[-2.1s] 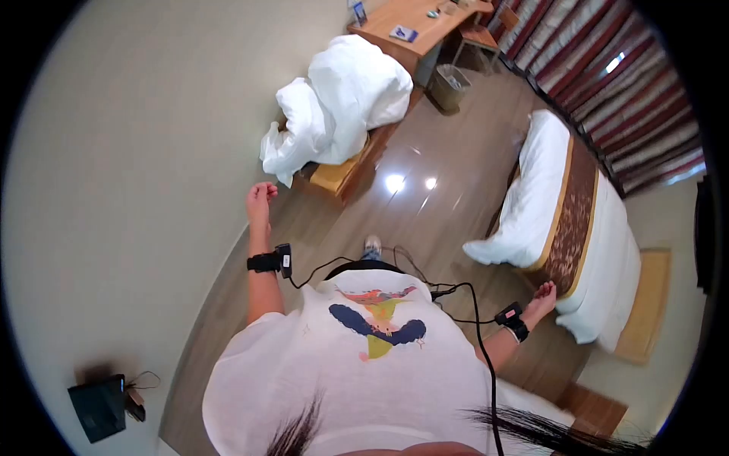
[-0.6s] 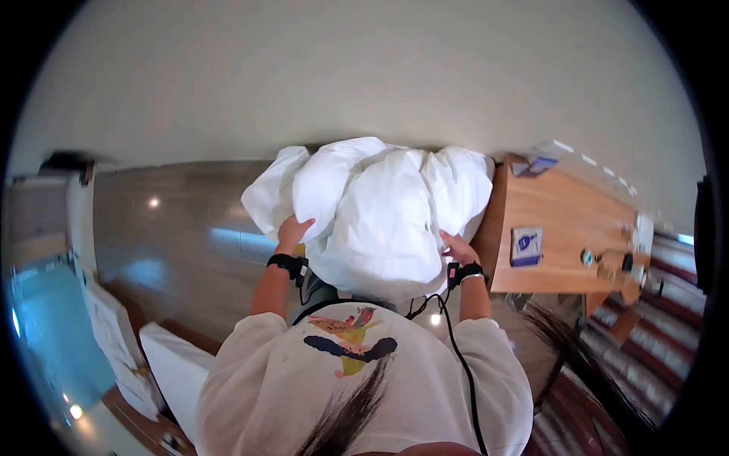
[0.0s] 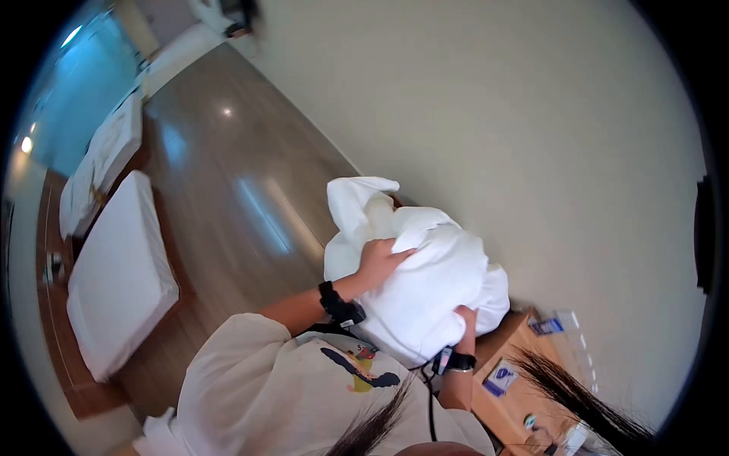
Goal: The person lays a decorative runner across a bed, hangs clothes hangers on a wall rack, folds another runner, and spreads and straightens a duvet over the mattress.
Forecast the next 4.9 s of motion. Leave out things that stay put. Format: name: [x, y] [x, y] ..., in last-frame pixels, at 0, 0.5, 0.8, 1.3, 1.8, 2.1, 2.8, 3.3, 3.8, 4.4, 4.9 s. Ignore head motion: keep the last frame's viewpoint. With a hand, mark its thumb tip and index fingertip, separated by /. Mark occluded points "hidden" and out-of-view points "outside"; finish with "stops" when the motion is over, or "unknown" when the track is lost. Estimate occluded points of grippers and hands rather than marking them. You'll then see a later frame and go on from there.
white duvet: [419, 274] [282, 251] [203, 274] [159, 267] [79, 244] [95, 259] [147, 269] stops
left hand: [410, 249]/[402, 246] [153, 287]/[153, 269] [106, 336]/[101, 321] [95, 284]/[99, 283] unknown
right hand: [454, 307]/[456, 295] [383, 290]/[394, 262] [256, 276]/[253, 250] [128, 232]/[128, 232] [51, 216]/[49, 215] [74, 197]/[73, 197] [135, 192]/[139, 193] [147, 210]/[150, 212] [137, 229]/[139, 233] [132, 260]/[135, 263] [104, 288]/[106, 291]

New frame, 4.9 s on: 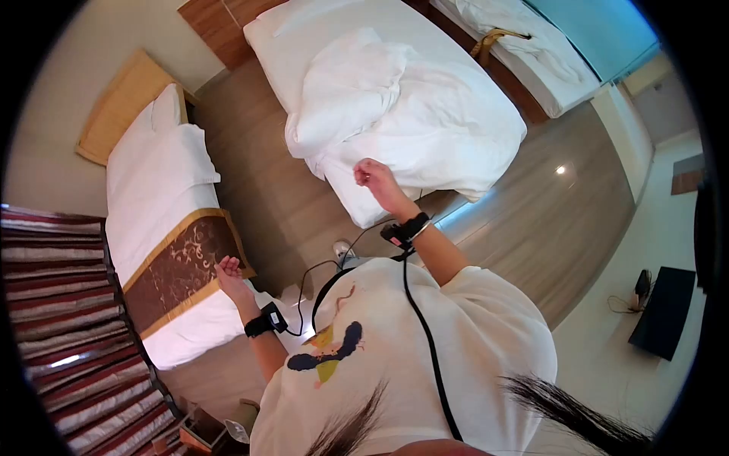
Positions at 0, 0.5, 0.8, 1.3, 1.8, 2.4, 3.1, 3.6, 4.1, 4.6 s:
white duvet: [401, 114] [401, 114] [401, 114] [401, 114] [401, 114] [386, 111] [384, 127] [384, 103] [383, 28] [364, 47]
left hand: [216, 264]/[227, 256] [168, 217]/[177, 213] [162, 166]/[171, 165] [190, 103]/[195, 105] [206, 49]/[210, 52] [287, 39]/[287, 42] [334, 71]/[329, 76] [373, 41]/[375, 45] outside [282, 45]/[285, 47]
right hand: [366, 164]/[359, 169] [252, 120]/[248, 127] [248, 93]/[244, 98] [320, 80]/[317, 80] [320, 45]/[319, 47] [321, 108]/[329, 112] [281, 135]/[282, 139] [284, 87]/[292, 92] [301, 7]/[312, 10] [293, 72]/[297, 77]

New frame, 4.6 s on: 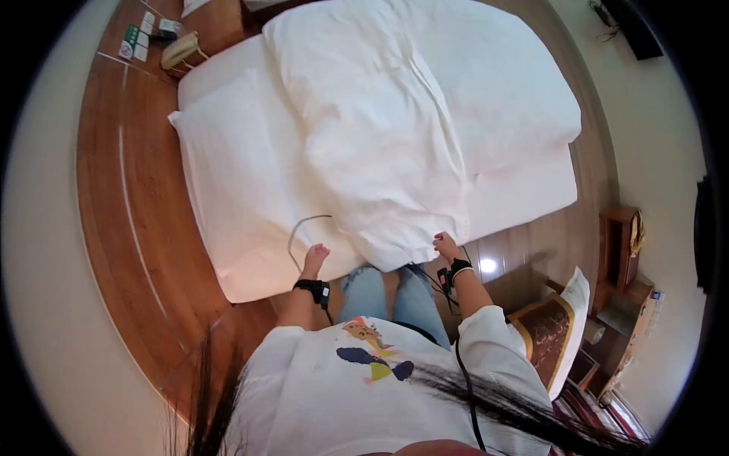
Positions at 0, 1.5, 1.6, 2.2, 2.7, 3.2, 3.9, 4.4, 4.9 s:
white duvet: [416, 114] [441, 156] [443, 177] [416, 178] [405, 176] [407, 121] stops
left hand: [329, 247]/[323, 241] [338, 281]/[331, 275] [313, 306]/[304, 299] [349, 323]/[345, 320] [329, 351]/[325, 349] [353, 357]/[351, 358] [380, 423]/[379, 420] [555, 287]/[555, 287] [589, 190]/[589, 192]
right hand: [431, 239]/[433, 234] [493, 229]/[491, 225] [501, 248]/[495, 242] [440, 272]/[440, 267] [400, 268]/[395, 261] [481, 289]/[480, 274] [579, 300]/[576, 294] [604, 312]/[602, 306] [631, 242]/[629, 239]

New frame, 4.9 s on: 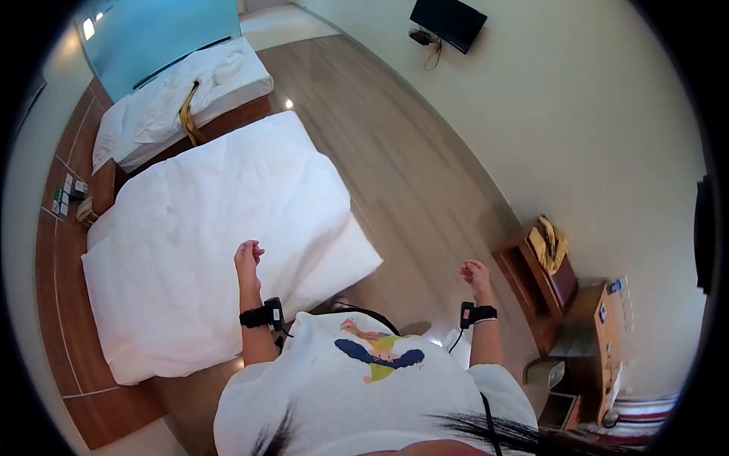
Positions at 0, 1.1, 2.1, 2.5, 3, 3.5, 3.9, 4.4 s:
white duvet: [228, 234] [209, 243] [189, 247] [211, 246] [214, 253] [214, 239] stops
left hand: [250, 240]/[257, 242] [321, 300]/[324, 298] [269, 286]/[262, 284] [290, 269]/[291, 265] [331, 311]/[335, 310] [327, 339]/[330, 336] [283, 240]/[288, 237] [260, 191]/[265, 188]
right hand: [469, 261]/[466, 260] [278, 231]/[280, 232] [246, 192]/[255, 191] [298, 248]/[296, 250] [299, 211]/[304, 213] [312, 127]/[309, 133] [339, 64]/[333, 67] [313, 67]/[311, 70]

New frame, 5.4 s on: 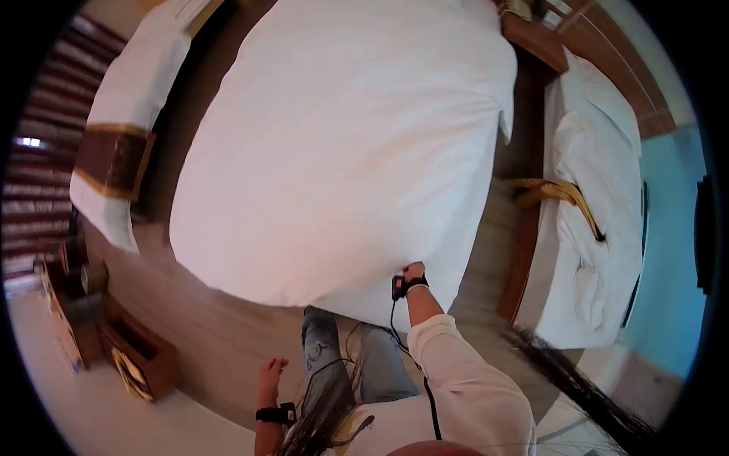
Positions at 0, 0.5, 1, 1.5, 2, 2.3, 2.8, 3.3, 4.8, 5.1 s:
white duvet: [347, 154] [331, 147] [373, 232] [373, 218] [380, 208] [373, 223] [361, 176] [361, 176] [359, 121] [359, 129]
left hand: [277, 358]/[284, 360] [316, 383]/[325, 384] [349, 401]/[355, 400] [373, 348]/[373, 343] [385, 318]/[388, 325] [381, 364]/[386, 362] [353, 412]/[361, 411] [445, 389]/[445, 381] [480, 138]/[475, 138] [501, 121]/[485, 136]
right hand: [403, 266]/[402, 264] [412, 200]/[403, 195] [508, 338]/[514, 342] [467, 345]/[463, 344] [502, 338]/[499, 340] [470, 337]/[467, 337] [548, 329]/[543, 327] [606, 358]/[603, 353] [539, 65]/[540, 66] [519, 52]/[517, 52]

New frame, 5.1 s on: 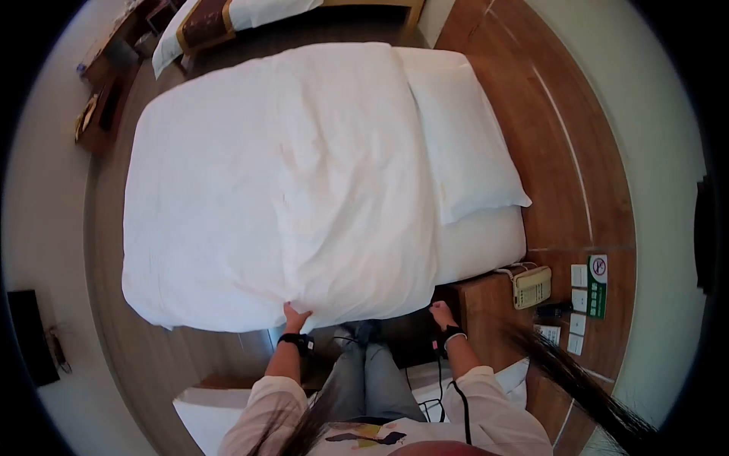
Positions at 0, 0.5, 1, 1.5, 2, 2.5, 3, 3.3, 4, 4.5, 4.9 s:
white duvet: [285, 188] [283, 212] [305, 225] [294, 231] [288, 217] [289, 215] [254, 206] stops
left hand: [312, 310]/[287, 298] [329, 320]/[319, 317] [308, 333]/[309, 332] [318, 355]/[313, 344] [319, 365]/[312, 359] [282, 410]/[276, 408] [243, 375]/[248, 373] [173, 407]/[177, 404] [150, 427]/[152, 421] [168, 433]/[169, 428] [143, 414]/[146, 413]
right hand: [431, 306]/[433, 304] [413, 295]/[416, 282] [451, 292]/[439, 295] [414, 318]/[409, 317] [441, 309]/[436, 309] [413, 321]/[412, 325] [490, 262]/[483, 260] [484, 250]/[476, 243] [178, 258]/[177, 252] [197, 243]/[193, 239] [319, 266]/[315, 261]

